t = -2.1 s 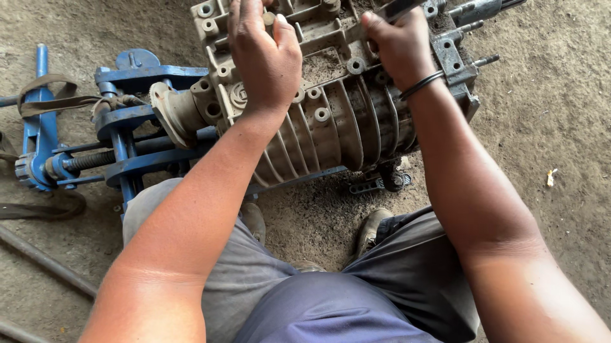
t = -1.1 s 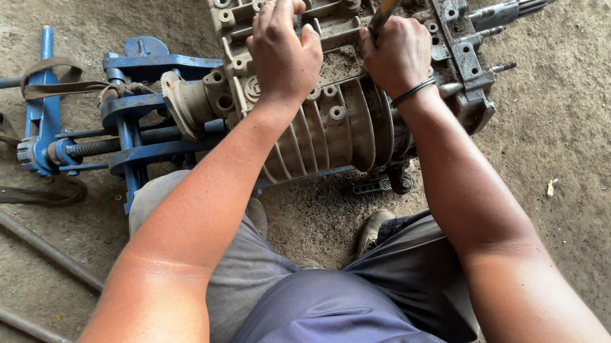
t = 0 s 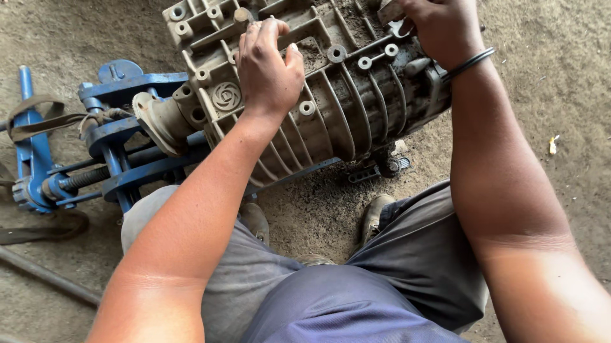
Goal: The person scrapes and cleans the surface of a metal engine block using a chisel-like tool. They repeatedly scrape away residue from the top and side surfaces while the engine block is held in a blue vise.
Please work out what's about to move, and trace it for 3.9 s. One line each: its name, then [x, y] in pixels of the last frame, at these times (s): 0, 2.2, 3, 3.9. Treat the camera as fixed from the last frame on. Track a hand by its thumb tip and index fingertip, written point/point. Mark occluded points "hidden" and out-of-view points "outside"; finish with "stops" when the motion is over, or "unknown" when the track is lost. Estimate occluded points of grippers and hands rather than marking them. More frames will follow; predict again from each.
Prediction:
flat metal scraper blade with yellow end: [393, 8] hidden outside outside
left hand: [288, 47]/[284, 37] [300, 67]/[293, 53] stops

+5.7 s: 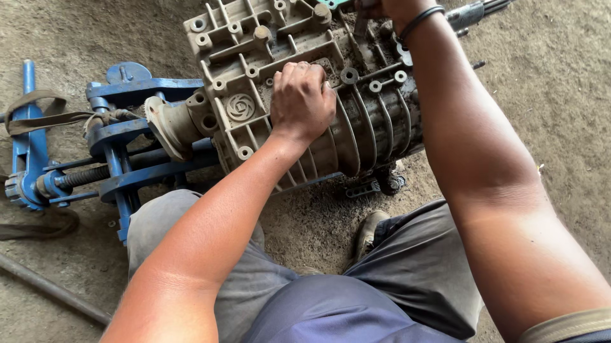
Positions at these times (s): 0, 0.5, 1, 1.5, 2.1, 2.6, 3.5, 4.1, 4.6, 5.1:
flat metal scraper blade with yellow end: hidden hidden hidden [352, 23] [367, 24] [377, 23] [369, 16] [493, 9] [436, 5] [383, 7]
left hand: [322, 84]/[319, 84] [323, 70]/[320, 75] [324, 80]/[320, 81] stops

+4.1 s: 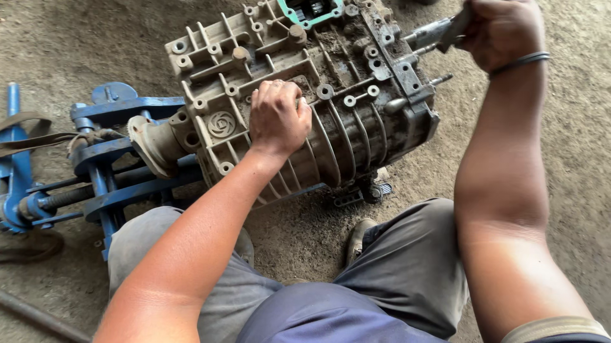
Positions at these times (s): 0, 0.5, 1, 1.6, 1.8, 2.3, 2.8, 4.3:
flat metal scraper blade with yellow end: [460, 24] [403, 24] [354, 26] [341, 43] [357, 33] [346, 38] [350, 42] [348, 51]
right hand: [472, 3]/[468, 6] [405, 14]/[410, 14] [340, 46]/[337, 42] [343, 61]/[340, 57] [346, 49]/[340, 47] [346, 49]/[347, 45] [349, 57]/[349, 53] [347, 60]/[355, 56]

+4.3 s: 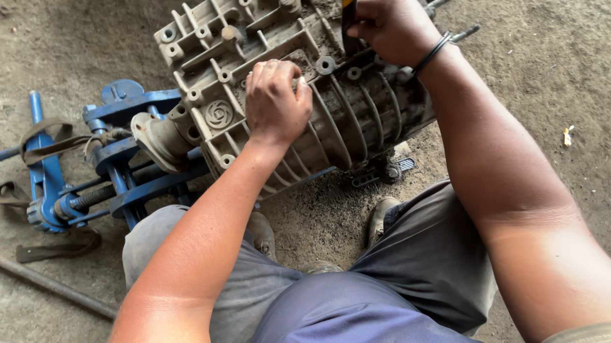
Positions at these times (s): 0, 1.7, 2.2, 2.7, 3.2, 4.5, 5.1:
flat metal scraper blade with yellow end: [349, 21] [340, 14] [336, 10] [335, 11] [341, 11] [328, 11] [332, 19]
right hand: [349, 32]/[358, 26] [337, 10]/[342, 6] [339, 14]/[338, 7] [337, 10]/[343, 8] [348, 3]/[347, 3] [332, 15]/[330, 10] [336, 30]/[338, 21]

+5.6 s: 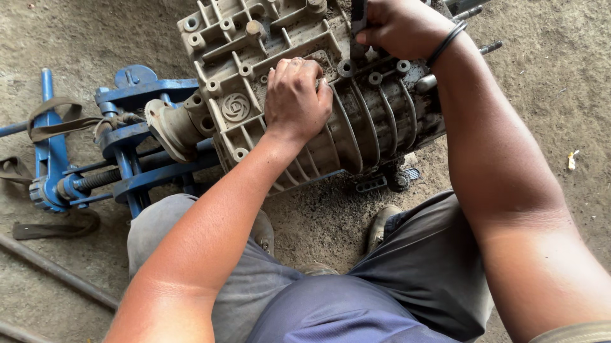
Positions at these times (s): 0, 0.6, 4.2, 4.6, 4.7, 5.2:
flat metal scraper blade with yellow end: [359, 24] [348, 17] hidden [394, 7] [394, 8] [387, 8]
left hand: [321, 79]/[318, 80] [323, 80]/[319, 79] [318, 76]/[315, 68] [319, 74]/[312, 67] [320, 75]/[313, 71] [317, 75]/[314, 73]

